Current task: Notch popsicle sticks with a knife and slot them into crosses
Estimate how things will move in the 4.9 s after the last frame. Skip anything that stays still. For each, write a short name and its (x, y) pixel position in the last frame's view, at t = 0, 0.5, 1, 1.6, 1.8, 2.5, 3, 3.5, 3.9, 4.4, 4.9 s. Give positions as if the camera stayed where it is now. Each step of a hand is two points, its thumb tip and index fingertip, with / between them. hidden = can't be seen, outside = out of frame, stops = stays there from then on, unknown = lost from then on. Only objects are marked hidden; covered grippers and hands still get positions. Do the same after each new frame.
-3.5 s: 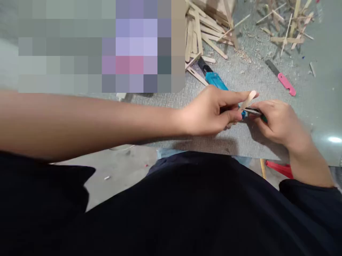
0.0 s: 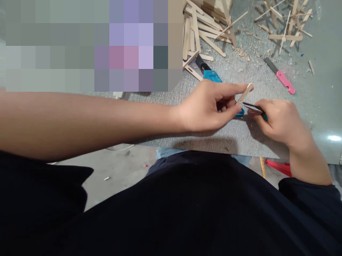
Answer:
notched wooden popsicle stick: (243, 97) (242, 99) (241, 99) (242, 98) (244, 100) (242, 96) (244, 87) (247, 97) (241, 85) (234, 83) (233, 82)
teal-handled needle-nose pliers: (259, 110) (256, 112) (254, 111) (254, 110) (252, 113) (257, 108) (263, 98) (268, 96) stops
small pink folding knife: (280, 76) (280, 76) (280, 76) (280, 76) (280, 76) (280, 76) (280, 76) (275, 79) (278, 74) (242, 92) (243, 93)
left hand: (240, 107)/(252, 88) (234, 109)/(254, 94) (230, 111)/(250, 92) (233, 109)/(254, 93) (229, 112)/(254, 95) (241, 109)/(250, 98) (242, 97)/(244, 90) (246, 101)/(231, 106) (245, 91)/(229, 100) (238, 91)/(229, 105) (240, 93)/(226, 116)
right hand: (253, 113)/(255, 116) (251, 114)/(255, 119) (251, 114)/(254, 117) (254, 113)/(255, 115) (253, 114)/(254, 116) (253, 110)/(255, 115) (249, 98)/(254, 95) (268, 83)/(268, 79) (277, 80)/(275, 78) (239, 96)/(232, 98) (240, 99)/(236, 103)

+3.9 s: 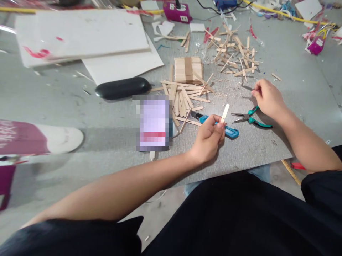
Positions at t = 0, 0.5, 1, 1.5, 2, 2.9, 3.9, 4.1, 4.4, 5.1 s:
small pink folding knife: (252, 90) (227, 121) (228, 121) (227, 122) stops
left hand: (227, 121)/(222, 128) (222, 123)/(222, 132) (223, 124)/(223, 141) (225, 123)/(220, 143) (229, 123)/(222, 143) (230, 125)/(221, 145) (229, 125)/(222, 146) (227, 124)/(222, 146) (232, 124)/(222, 147) (235, 124)/(222, 147)
right hand: (254, 93)/(253, 92) (227, 122)/(225, 124) (229, 124)/(229, 126) (229, 126)/(231, 129) (230, 125)/(232, 128) (230, 128)/(229, 131) stops

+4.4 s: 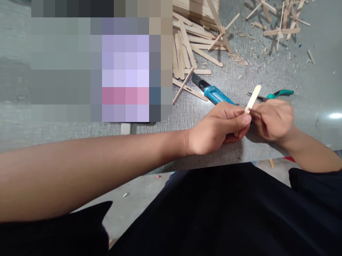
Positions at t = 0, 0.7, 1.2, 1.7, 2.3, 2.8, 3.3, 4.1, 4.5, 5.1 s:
notched wooden popsicle stick: (251, 103) (250, 101) (253, 106) (253, 104) (245, 97) (252, 103) (253, 112) (251, 107) (248, 103) (246, 101)
small pink folding knife: (253, 112) (253, 110) (255, 113) (255, 110) (255, 111) (256, 114) (258, 118) (260, 116) (256, 113) (256, 107)
left hand: (276, 117)/(238, 139) (279, 116)/(239, 139) (282, 122)/(236, 142) (254, 118)/(237, 139) (252, 111)/(240, 130) (264, 121)/(240, 140) (267, 129)/(238, 144) (253, 125)/(239, 143) (253, 121)/(240, 136) (277, 116)/(249, 136)
right hand: (249, 115)/(244, 116) (250, 114)/(246, 115) (251, 119)/(250, 125) (251, 116)/(248, 118) (251, 114)/(249, 110) (254, 116)/(247, 110) (258, 124)/(252, 122) (258, 121)/(251, 117) (256, 120)/(249, 116) (258, 112)/(249, 116)

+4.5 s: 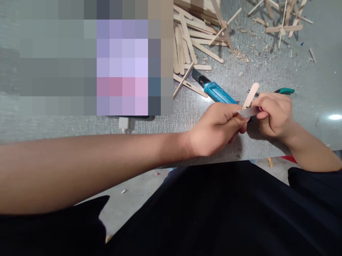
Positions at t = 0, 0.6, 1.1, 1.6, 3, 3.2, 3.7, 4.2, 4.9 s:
notched wooden popsicle stick: (248, 100) (247, 97) (247, 100) (251, 101) (255, 104) (255, 102) (262, 104) (262, 104) (263, 108)
small pink folding knife: (256, 110) (256, 104) (253, 105) (259, 108) (258, 111) (263, 117) (268, 108) stops
left hand: (253, 118)/(239, 134) (278, 113)/(248, 133) (271, 117)/(243, 138) (274, 119)/(246, 135) (283, 128)/(241, 142) (279, 119)/(244, 136) (280, 119)/(242, 142) (281, 121)/(242, 144) (285, 126)/(241, 148)
right hand: (255, 117)/(249, 114) (258, 109)/(249, 114) (251, 110)/(252, 120) (259, 112)/(253, 119) (258, 116)/(257, 125) (266, 122)/(258, 122) (274, 114)/(257, 108) (269, 113)/(257, 109) (270, 113)/(257, 114)

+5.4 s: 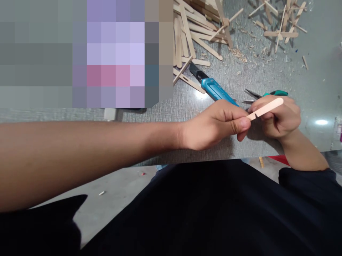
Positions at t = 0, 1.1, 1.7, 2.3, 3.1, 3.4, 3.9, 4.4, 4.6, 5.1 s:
notched wooden popsicle stick: (261, 111) (257, 120) (262, 119) (263, 121) (260, 113) (257, 111) (254, 112) (257, 115) (259, 110) (257, 109)
small pink folding knife: hidden (253, 127) (257, 127) (257, 124) (257, 121) (255, 121) (253, 122) (255, 128) stops
left hand: (275, 131)/(237, 144) (262, 135)/(228, 146) (275, 141)/(232, 147) (278, 140)/(235, 149) (275, 138)/(241, 149) (276, 137)/(241, 149) (277, 137)/(238, 149) (271, 139)/(233, 150) (276, 136)/(244, 143) (281, 126)/(243, 140)
right hand: (260, 117)/(252, 116) (252, 127)/(245, 130) (254, 124)/(250, 129) (257, 122)/(249, 126) (257, 121)/(247, 124) (256, 120)/(249, 123) (254, 120)/(249, 127) (251, 123)/(247, 127) (255, 116)/(248, 124) (255, 116)/(249, 125)

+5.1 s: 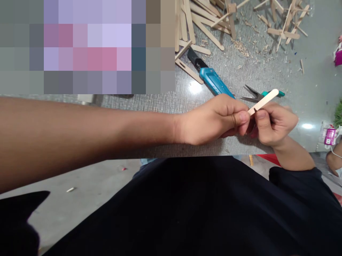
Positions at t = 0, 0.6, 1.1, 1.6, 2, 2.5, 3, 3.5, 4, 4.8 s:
notched wooden popsicle stick: (259, 105) (256, 111) (256, 115) (257, 113) (261, 123) (257, 108) (258, 106) (262, 110) (259, 115) (255, 108)
small pink folding knife: (253, 123) (251, 124) (250, 127) (250, 126) hidden hidden hidden hidden (255, 122) (256, 139)
left hand: (283, 123)/(241, 136) (264, 130)/(228, 141) (250, 127)/(228, 141) (253, 125)/(231, 140) (250, 132)/(231, 143) (249, 117)/(235, 133) (258, 116)/(238, 131) (276, 122)/(239, 138) (271, 128)/(235, 140) (251, 120)/(231, 131)
right hand: (254, 113)/(247, 121) (250, 116)/(245, 130) (248, 121)/(243, 131) (248, 118)/(243, 129) (258, 127)/(252, 129) (252, 110)/(249, 114) (253, 116)/(248, 114) (254, 121)/(250, 117) (252, 123)/(249, 124) (250, 116)/(244, 130)

